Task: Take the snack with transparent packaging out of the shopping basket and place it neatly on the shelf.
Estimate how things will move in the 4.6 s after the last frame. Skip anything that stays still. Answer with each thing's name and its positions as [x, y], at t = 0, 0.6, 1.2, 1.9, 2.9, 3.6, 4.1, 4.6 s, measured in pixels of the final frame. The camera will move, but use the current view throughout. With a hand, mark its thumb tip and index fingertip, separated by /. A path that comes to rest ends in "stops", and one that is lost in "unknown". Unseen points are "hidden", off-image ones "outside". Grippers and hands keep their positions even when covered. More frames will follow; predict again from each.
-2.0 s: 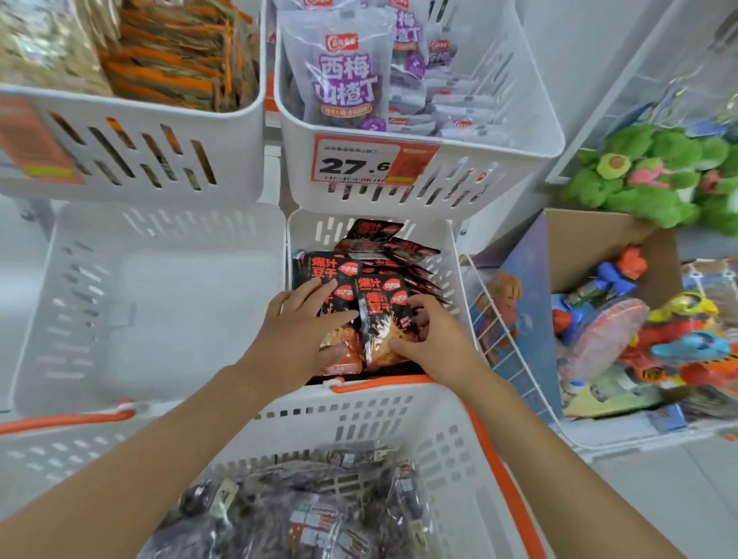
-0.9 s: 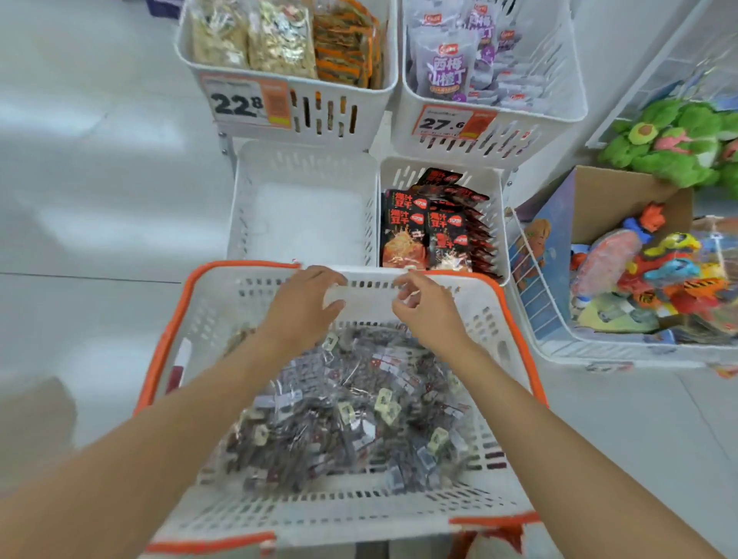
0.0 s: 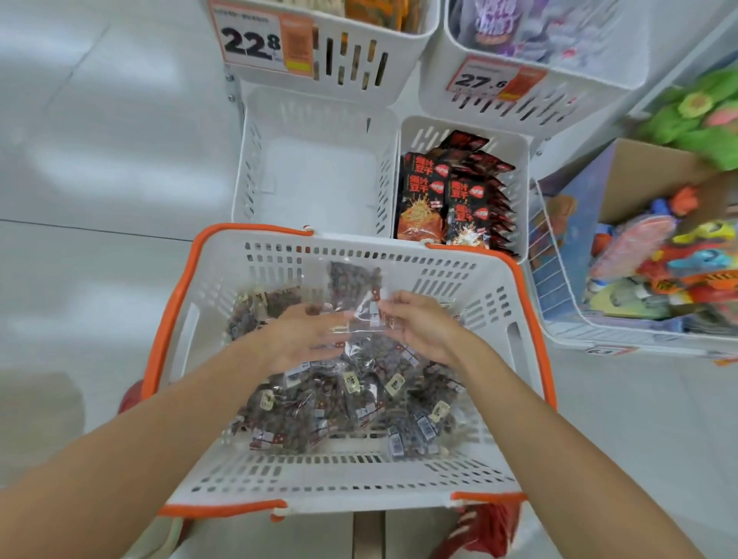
clear packet of dark snacks: [353, 294] [276, 327] [285, 339] [288, 162] [264, 221] hidden hidden hidden
clear packet of dark snacks: hidden [379, 346] [367, 340] [305, 166] [269, 215] hidden hidden hidden
clear packet of dark snacks: hidden hidden hidden hidden hidden hidden [281, 359] [247, 326]
clear packet of dark snacks: hidden hidden hidden hidden hidden hidden [360, 386] [302, 362]
left hand: [356, 321]/[332, 309] [278, 308]/[271, 322] [289, 304]/[299, 309] [304, 178]/[288, 157] [256, 231]/[260, 226] [276, 295]/[277, 290] [275, 358]/[277, 342] [245, 336]/[243, 310]
right hand: [378, 311]/[377, 311] [377, 373]/[401, 323] [374, 323]/[382, 309] [317, 157]/[331, 143] [278, 237]/[277, 222] [341, 348]/[345, 328] [369, 375]/[378, 373] [303, 381]/[301, 334]

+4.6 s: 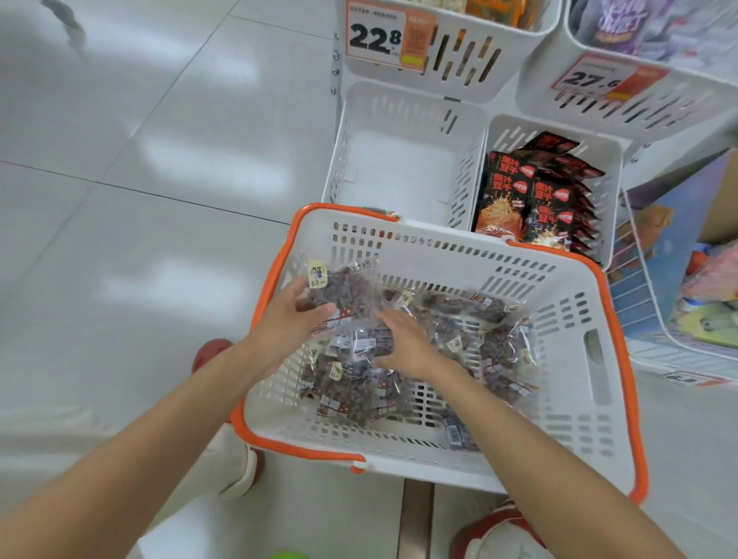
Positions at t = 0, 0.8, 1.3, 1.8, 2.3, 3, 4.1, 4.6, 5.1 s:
clear packet of dark snacks: [340, 295] [352, 215] [387, 155] [360, 200] stops
clear packet of dark snacks: [371, 341] [417, 239] [406, 165] [363, 188] stops
clear packet of dark snacks: hidden hidden hidden hidden hidden [353, 329] [343, 303] [317, 269] [370, 261]
clear packet of dark snacks: hidden hidden hidden hidden hidden [346, 393] [346, 393] [352, 386] [401, 271]
left hand: [335, 305]/[336, 282] [350, 209]/[342, 205] [400, 158]/[388, 137] [334, 186]/[332, 171] [339, 165]/[334, 156] [309, 288]/[312, 276] [350, 303]/[348, 285] [313, 267]/[311, 258] [383, 225]/[378, 233]
right hand: [371, 359]/[372, 315] [438, 213]/[421, 212] [408, 162]/[408, 139] [365, 200]/[364, 187] [389, 182]/[394, 160] [346, 369]/[382, 330] [382, 299]/[369, 301] [355, 389]/[357, 372] [397, 220]/[395, 247]

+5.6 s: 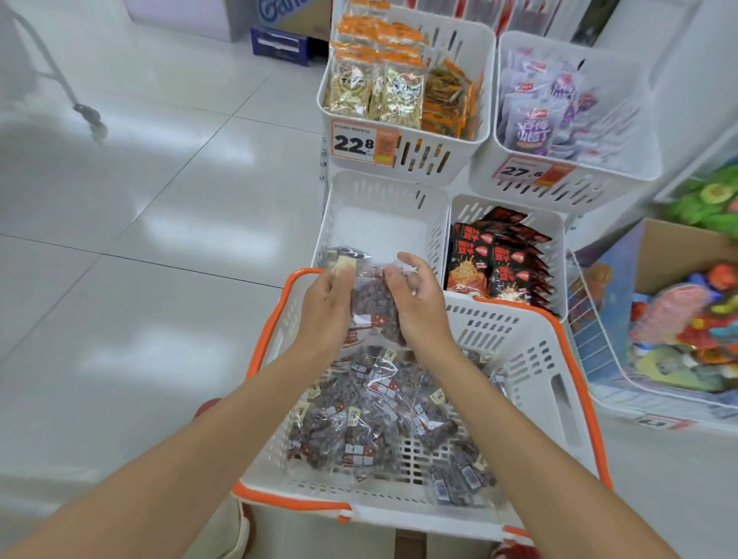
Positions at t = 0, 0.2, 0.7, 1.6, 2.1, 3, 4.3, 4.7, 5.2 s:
clear packet of dark snacks: [367, 305] [373, 280] [383, 231] [349, 245] stops
clear packet of dark snacks: [381, 309] [384, 285] [391, 216] [350, 234] stops
clear packet of dark snacks: hidden hidden hidden hidden hidden [350, 371] [372, 334] [379, 290] [392, 220]
clear packet of dark snacks: hidden hidden hidden hidden hidden [396, 380] [393, 328] [398, 294] [403, 212]
left hand: [349, 258]/[366, 282] [363, 225]/[360, 261] [326, 215]/[310, 203] [333, 237]/[327, 228] [319, 332]/[316, 322] [354, 375]/[347, 364] [374, 330]/[371, 313] [378, 281]/[372, 254] [328, 226]/[310, 205]
right hand: [385, 265]/[393, 252] [387, 251]/[400, 247] [390, 230]/[400, 215] [364, 244]/[373, 225] [370, 404]/[374, 369] [395, 377]/[403, 355] [391, 319]/[393, 303] [396, 296]/[400, 247] [397, 232]/[414, 216]

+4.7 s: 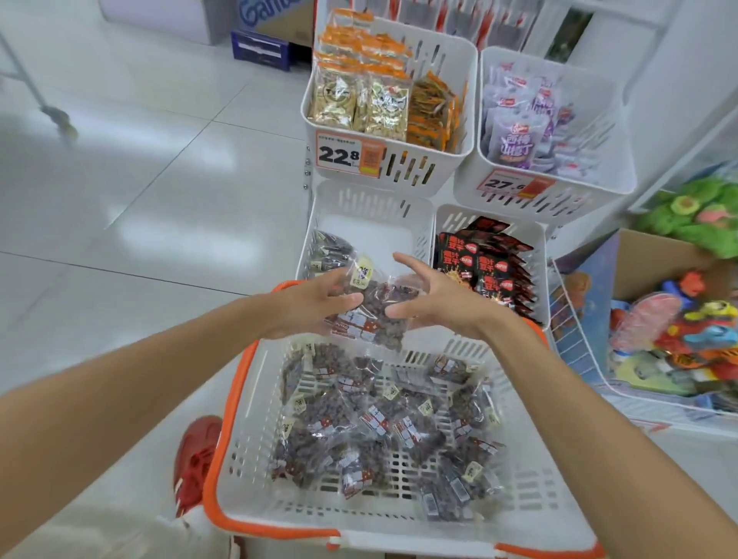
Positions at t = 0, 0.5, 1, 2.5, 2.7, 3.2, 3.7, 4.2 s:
clear packet of dark snacks: [367, 305] [378, 231] [335, 236] [342, 236] stops
clear packet of dark snacks: [386, 309] [391, 225] [342, 224] stops
clear packet of dark snacks: hidden hidden hidden [418, 383] [412, 386] [400, 379] [368, 390] [326, 378]
clear packet of dark snacks: hidden hidden hidden [418, 432] [418, 432] [418, 432] [418, 432] [395, 418]
left hand: [365, 296]/[359, 267] [313, 237]/[294, 214] [308, 244]/[318, 216] [337, 379]/[336, 366] [346, 388]/[347, 371] [403, 380]/[392, 372] [371, 389]/[366, 369] [331, 349]/[322, 346]
right hand: [384, 312]/[387, 260] [383, 243]/[400, 226] [338, 235]/[343, 218] [426, 414]/[429, 372] [432, 397]/[416, 375] [430, 365]/[424, 353] [394, 375]/[399, 344] [387, 408]/[399, 389]

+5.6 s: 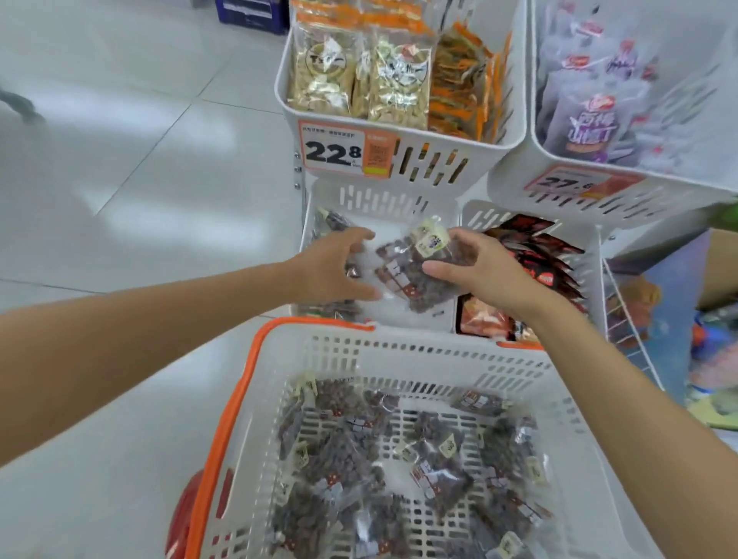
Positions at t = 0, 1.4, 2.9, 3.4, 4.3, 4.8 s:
clear packet of dark snacks: [413, 270] [395, 320] stops
clear packet of dark snacks: [429, 259] [396, 311] stops
clear packet of dark snacks: hidden hidden [334, 420] [342, 423] [390, 414] [400, 271]
clear packet of dark snacks: [439, 473] [439, 473] [422, 471] [428, 435] [413, 421] [419, 266]
left hand: [385, 295]/[375, 235] [359, 316]/[360, 296] [332, 429]/[330, 405] [339, 428]/[343, 411] [411, 462]/[395, 394] [402, 298]/[396, 247]
right hand: [420, 265]/[427, 250] [421, 322]/[424, 287] [421, 480]/[410, 421] [431, 423]/[438, 400] [405, 393]/[416, 353] [413, 288]/[420, 257]

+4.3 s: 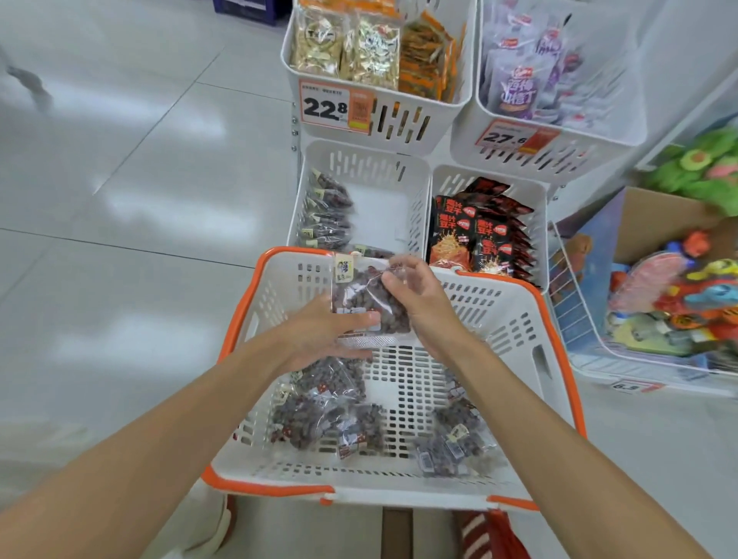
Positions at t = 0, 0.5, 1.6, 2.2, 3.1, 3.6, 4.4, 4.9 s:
clear packet of dark snacks: [367, 300] [377, 207] [375, 245] stops
clear packet of dark snacks: [383, 300] [391, 202] [377, 234] stops
clear packet of dark snacks: hidden hidden [330, 364] [320, 376] [258, 312] [311, 294] [370, 220] [375, 223]
clear packet of dark snacks: hidden hidden hidden [302, 419] [300, 419] [345, 293] [383, 228] [378, 217]
left hand: [380, 324]/[372, 294] [378, 228]/[375, 192] [332, 235]/[333, 211] [276, 315]/[280, 296] [254, 308]/[247, 289] [307, 267]/[314, 264] [381, 230]/[367, 225] [347, 248]/[337, 206]
right hand: [377, 274]/[387, 258] [387, 219]/[393, 197] [372, 243]/[375, 220] [324, 383]/[348, 360] [298, 418]/[301, 406] [344, 277]/[344, 274] [379, 222]/[387, 219] [370, 230]/[377, 214]

